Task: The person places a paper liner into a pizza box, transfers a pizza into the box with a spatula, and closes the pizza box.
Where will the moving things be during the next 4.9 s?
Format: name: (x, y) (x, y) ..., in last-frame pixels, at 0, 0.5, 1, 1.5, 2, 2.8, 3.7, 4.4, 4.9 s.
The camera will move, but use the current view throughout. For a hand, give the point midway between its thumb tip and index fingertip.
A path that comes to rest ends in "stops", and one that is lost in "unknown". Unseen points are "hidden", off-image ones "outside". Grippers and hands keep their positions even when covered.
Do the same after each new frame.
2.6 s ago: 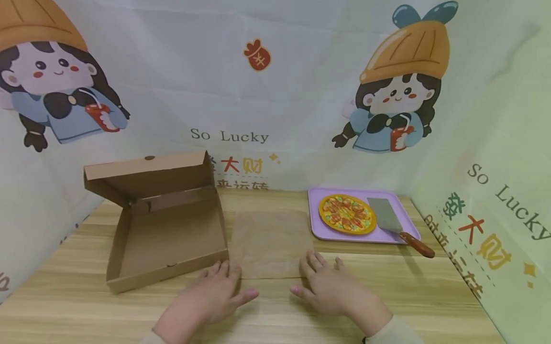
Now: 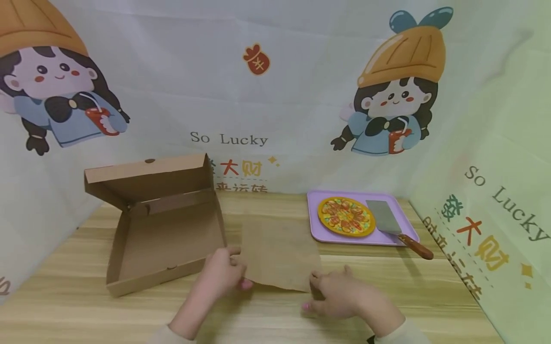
brown paper liner: (279, 252) (278, 254) (280, 252) (270, 240) (265, 239) (235, 236) (176, 236) (174, 237) (172, 238)
left hand: (237, 251) (244, 251) (241, 256) (235, 248) (229, 248) (202, 247) (143, 250) (140, 242) (143, 242)
right hand: (298, 284) (299, 289) (299, 289) (299, 278) (299, 261) (300, 255) (302, 258) (303, 261) (303, 263)

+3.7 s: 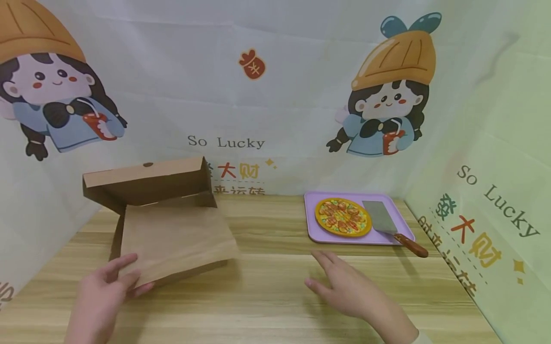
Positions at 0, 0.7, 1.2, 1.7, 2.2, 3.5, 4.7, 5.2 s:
left hand: (142, 253) (138, 245) (141, 246) (141, 242) (146, 241) (231, 258) (228, 268) (227, 268)
right hand: (300, 259) (301, 261) (301, 264) (301, 265) (304, 265) (315, 263) (329, 262) (354, 244)

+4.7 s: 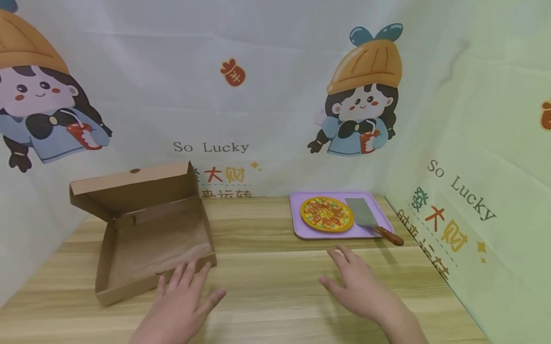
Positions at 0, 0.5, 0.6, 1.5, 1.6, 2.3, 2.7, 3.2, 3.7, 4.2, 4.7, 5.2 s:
metal spatula with wooden handle: (370, 222) (370, 222) (370, 222) (370, 221) (370, 221) (370, 221) (369, 221) (371, 216) (359, 220) (352, 237) (352, 247) (349, 246)
left hand: (217, 268) (216, 268) (217, 268) (126, 265) (119, 266) (131, 270) stops
right hand: (313, 256) (336, 238) (340, 233) (367, 225) (367, 226) (366, 233) (368, 230) (370, 227) (361, 225) (357, 242) (358, 249) (360, 243)

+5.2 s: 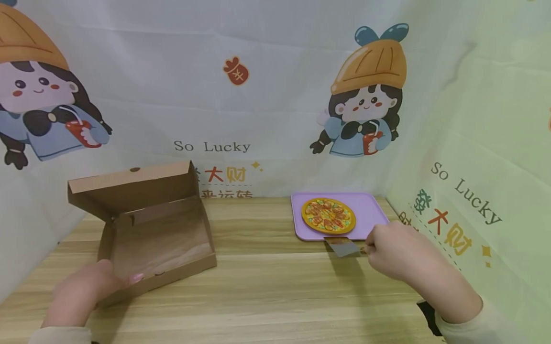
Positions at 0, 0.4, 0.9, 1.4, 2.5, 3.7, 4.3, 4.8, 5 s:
metal spatula with wooden handle: (352, 249) (350, 245) (344, 244) (342, 240) (339, 234) (341, 235) stops
right hand: (363, 246) (351, 244) (343, 248) (339, 250) (337, 243) (339, 243) (339, 241) (343, 238) (345, 239)

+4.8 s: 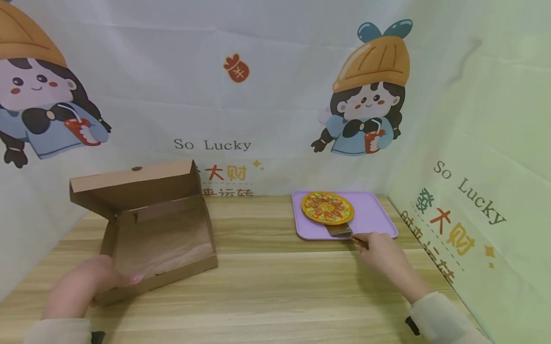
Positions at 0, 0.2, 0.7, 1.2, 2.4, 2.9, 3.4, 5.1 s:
toy pizza: (327, 207) (328, 208) (329, 204) (311, 200) (192, 229) (165, 232) (161, 241) (166, 244)
metal spatula with wooden handle: (345, 233) (346, 233) (349, 229) (337, 226) (234, 241) (200, 238) (194, 244) (219, 231)
right hand: (344, 238) (347, 239) (352, 235) (341, 232) (252, 240) (221, 235) (210, 241) (244, 210)

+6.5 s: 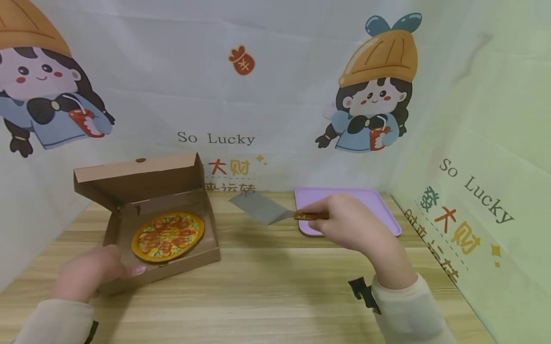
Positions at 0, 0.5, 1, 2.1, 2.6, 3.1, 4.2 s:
metal spatula with wooden handle: (275, 212) (303, 210) (318, 213) (344, 214) (353, 213) (364, 212) (373, 216)
right hand: (294, 218) (312, 219) (321, 223) (346, 223) (353, 221) (364, 221) (372, 222)

